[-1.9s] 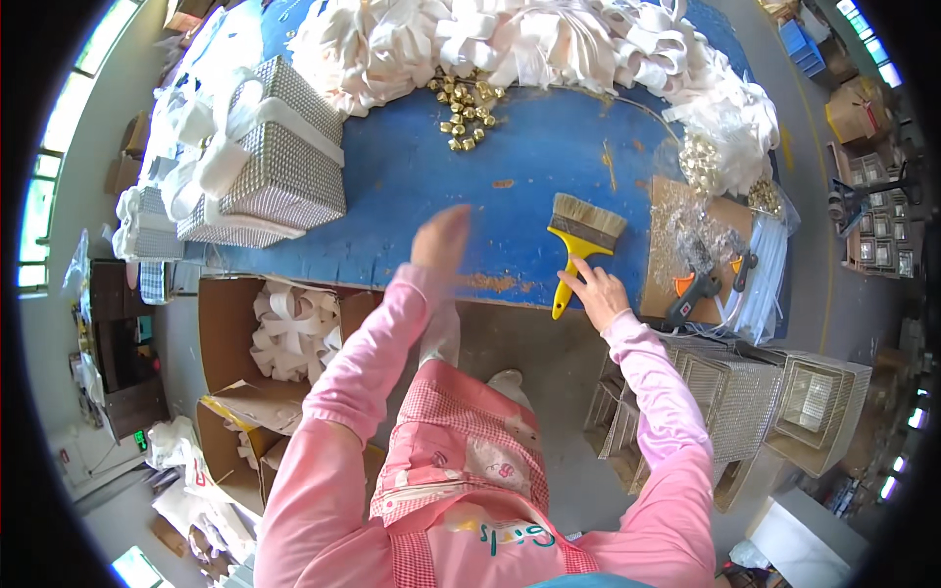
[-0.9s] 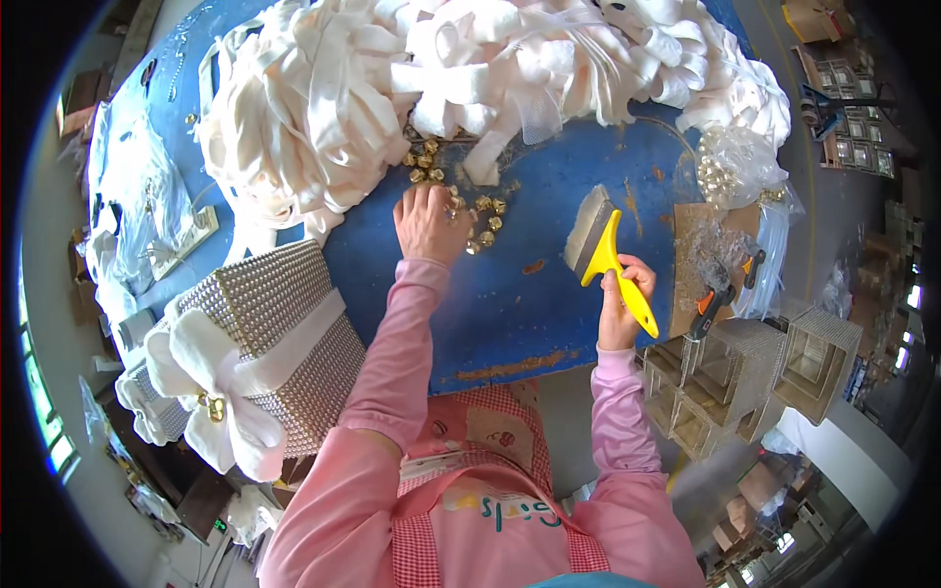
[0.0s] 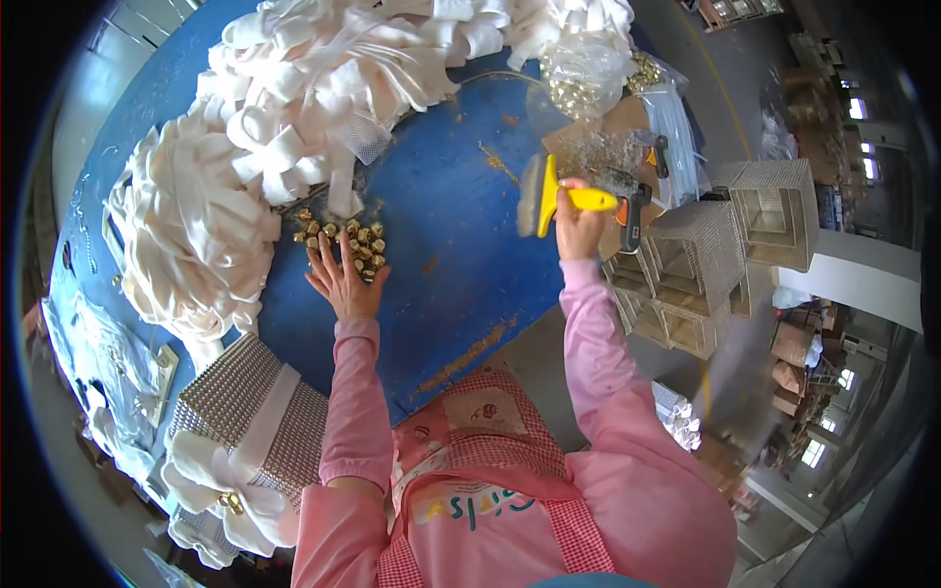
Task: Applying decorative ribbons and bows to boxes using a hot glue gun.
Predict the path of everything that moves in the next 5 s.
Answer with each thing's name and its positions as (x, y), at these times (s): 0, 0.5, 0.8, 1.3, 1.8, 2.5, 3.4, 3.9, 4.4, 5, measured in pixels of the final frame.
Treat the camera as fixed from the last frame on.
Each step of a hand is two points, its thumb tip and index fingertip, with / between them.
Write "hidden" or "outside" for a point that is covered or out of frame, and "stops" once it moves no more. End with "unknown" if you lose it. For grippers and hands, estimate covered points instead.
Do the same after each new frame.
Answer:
yellow-handled brush: (556, 197) (525, 105) (463, 100) (545, 268) (550, 280) (473, 357) (524, 159) (606, 368) (583, 300) (535, 348)
left hand: (396, 269)/(351, 231) (388, 256)/(357, 225) (402, 266)/(377, 236) (365, 277)/(350, 256) (369, 295)/(363, 281) (359, 296)/(363, 273) (365, 316)/(364, 301) (389, 322)/(398, 305) (431, 362)/(445, 349) (429, 400)/(430, 391)
right hand: (567, 191)/(571, 184) (522, 113)/(525, 110) (472, 110)/(476, 103) (559, 271)/(551, 269) (563, 281)/(558, 280) (485, 355)/(485, 347) (548, 142)/(544, 134) (630, 347)/(623, 350) (609, 288)/(601, 285) (565, 337)/(544, 330)

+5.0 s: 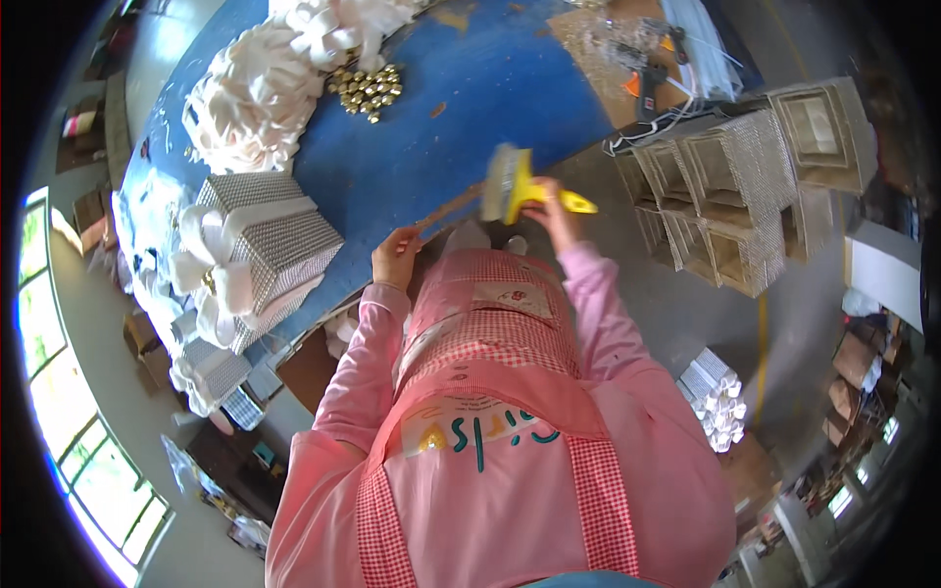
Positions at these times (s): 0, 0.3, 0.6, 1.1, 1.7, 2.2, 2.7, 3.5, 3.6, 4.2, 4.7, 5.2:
yellow-handled brush: (525, 190) (387, 240) (650, 205) (364, 283) (621, 231) (616, 231) (671, 255) (618, 304) (646, 324) (615, 242) (459, 125) (507, 67)
left hand: (420, 239)/(424, 232) (399, 288)/(398, 281) (435, 281)/(432, 277) (414, 313)/(416, 310) (443, 246)/(446, 237) (464, 209)/(502, 206) (562, 204)/(597, 221) (436, 236)/(443, 224) (432, 251)/(438, 241) (464, 243)/(465, 245) (410, 213)/(412, 205) (403, 110)/(404, 109)
right hand: (559, 184)/(542, 182) (406, 227)/(407, 223) (663, 194)/(670, 189) (380, 268)/(382, 265) (652, 212)/(646, 218) (650, 226)/(642, 227) (676, 235)/(661, 236) (608, 315)/(612, 315) (639, 311)/(641, 314) (653, 235)/(644, 237) (510, 128)/(513, 132) (580, 89)/(569, 100)

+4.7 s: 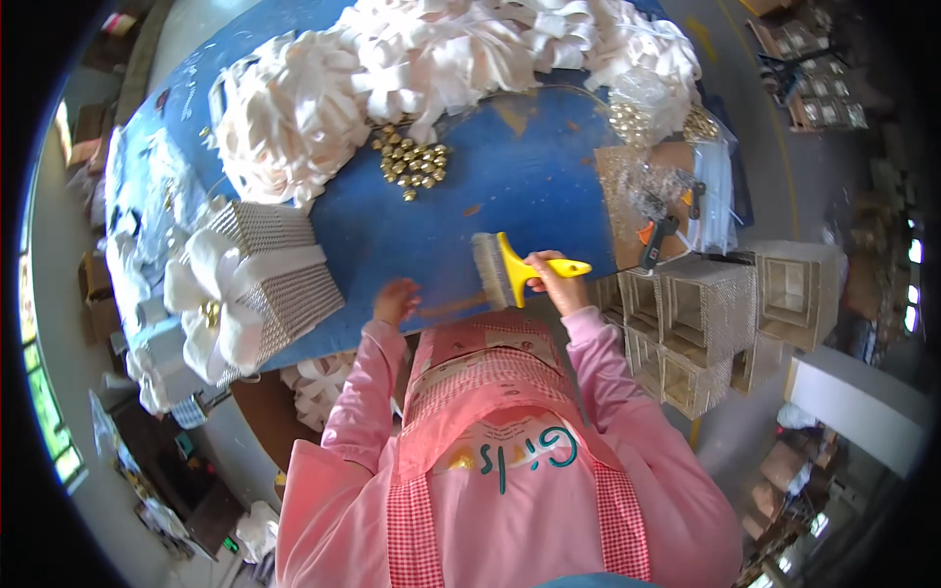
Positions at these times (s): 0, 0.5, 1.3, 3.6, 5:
yellow-handled brush: (516, 269) (571, 240) (739, 181) (704, 100) (704, 100)
left hand: (413, 287)/(415, 279) (434, 182)/(433, 179) (489, 264)/(488, 261) (647, 375)/(667, 366) (204, 280)/(203, 255)
right hand: (540, 257)/(540, 258) (612, 240)/(597, 243) (723, 205)/(727, 199) (681, 350)/(676, 321) (638, 318)/(629, 312)

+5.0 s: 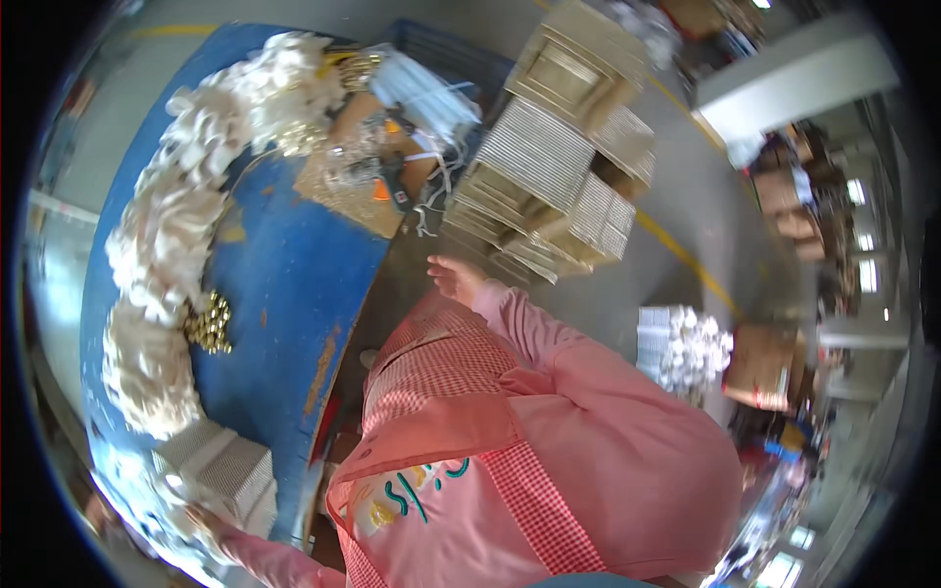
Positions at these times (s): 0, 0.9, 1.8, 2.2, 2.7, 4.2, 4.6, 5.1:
small gold mesh box: (595, 223) (602, 219) (620, 355) (665, 354) (587, 160) (247, 425) stops
large gold mesh box: hidden (550, 237) (601, 219) (658, 251) (362, 240) (289, 290) stops
left hand: (203, 514)/(190, 499) (422, 284)/(425, 267) (617, 229)/(631, 218) (642, 206)/(652, 194) (327, 280)/(316, 267) (214, 512)/(208, 514) (219, 532)/(214, 534) (246, 477)/(247, 457)
right hand: (446, 259)/(437, 262) (589, 258)/(586, 256) (624, 389)/(624, 390) (684, 365)/(683, 365) (636, 153)/(628, 147) (285, 426)/(277, 426) (282, 404)/(274, 403) (292, 406)/(289, 405)

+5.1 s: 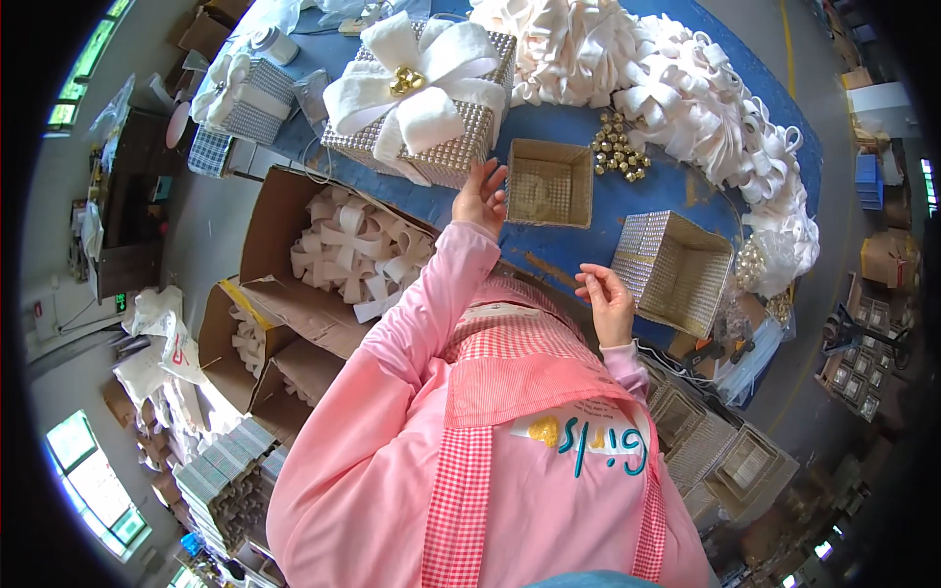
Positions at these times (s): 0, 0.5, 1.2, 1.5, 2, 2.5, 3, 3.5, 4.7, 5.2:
small gold mesh box: (550, 184) (550, 184) (561, 172) (551, 165) (587, 198) stops
white ribbon strip: hidden hidden hidden hidden hidden hidden (720, 138) (754, 156) (594, 514) (603, 510)
left hand: (482, 160)/(500, 164) (473, 161)/(492, 161) (574, 184)/(571, 193) (605, 181)/(602, 190) (654, 140)/(652, 148) (720, 172)/(720, 171) (719, 183)/(720, 180) (782, 243)/(781, 236) (602, 520)/(601, 520) (612, 520)/(615, 523)
right hand: (598, 276)/(593, 268) (595, 288)/(591, 281) (621, 314)/(617, 307) (654, 319)/(636, 317) (624, 328)/(614, 323) (572, 397)/(567, 393) (533, 404)/(527, 400) (562, 391)/(557, 387) (518, 463)/(520, 458) (609, 529)/(609, 520)

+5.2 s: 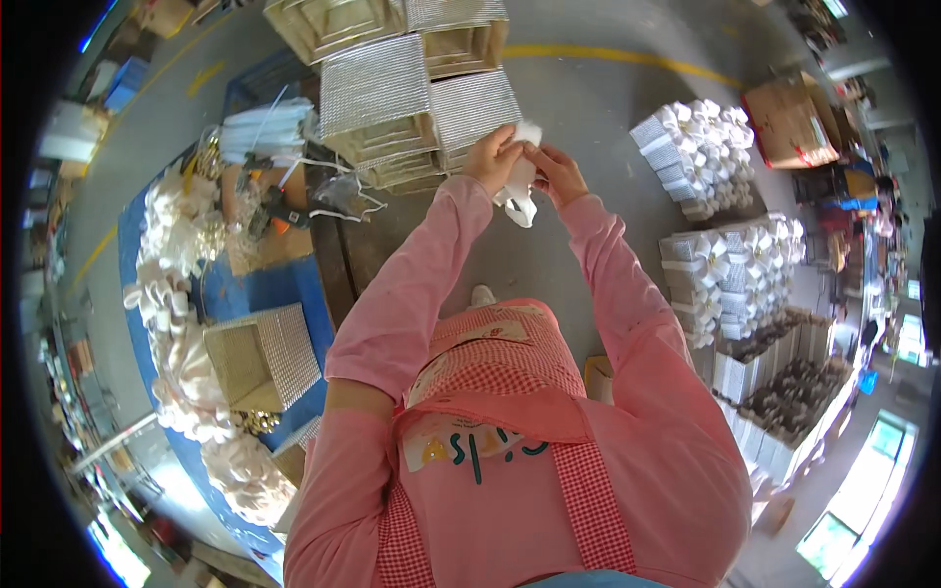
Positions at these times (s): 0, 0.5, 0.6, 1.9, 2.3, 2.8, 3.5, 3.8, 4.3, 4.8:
white ribbon strip: (519, 176) (454, 206) (449, 213) (325, 323) (319, 348) (305, 360) (313, 367) stops
small gray hot glue gun: (256, 165) (256, 165) (256, 165) (256, 165) (273, 164) (206, 200) (234, 370) (236, 371) (232, 375) (234, 365)
left hand: (526, 146)/(530, 131) (381, 203)/(382, 191) (387, 208)/(386, 198) (332, 335)/(328, 333) (328, 356)/(316, 356) (309, 359)/(300, 361) (326, 370)/(305, 366) stops
right hand: (536, 147)/(529, 149) (539, 155)/(537, 156) (525, 153)/(534, 152) (296, 164)/(300, 158) (291, 161)/(291, 142) (229, 184)/(225, 177) (262, 333)/(274, 314) (263, 333)/(274, 315) (254, 336)/(264, 321) (256, 330)/(265, 310)

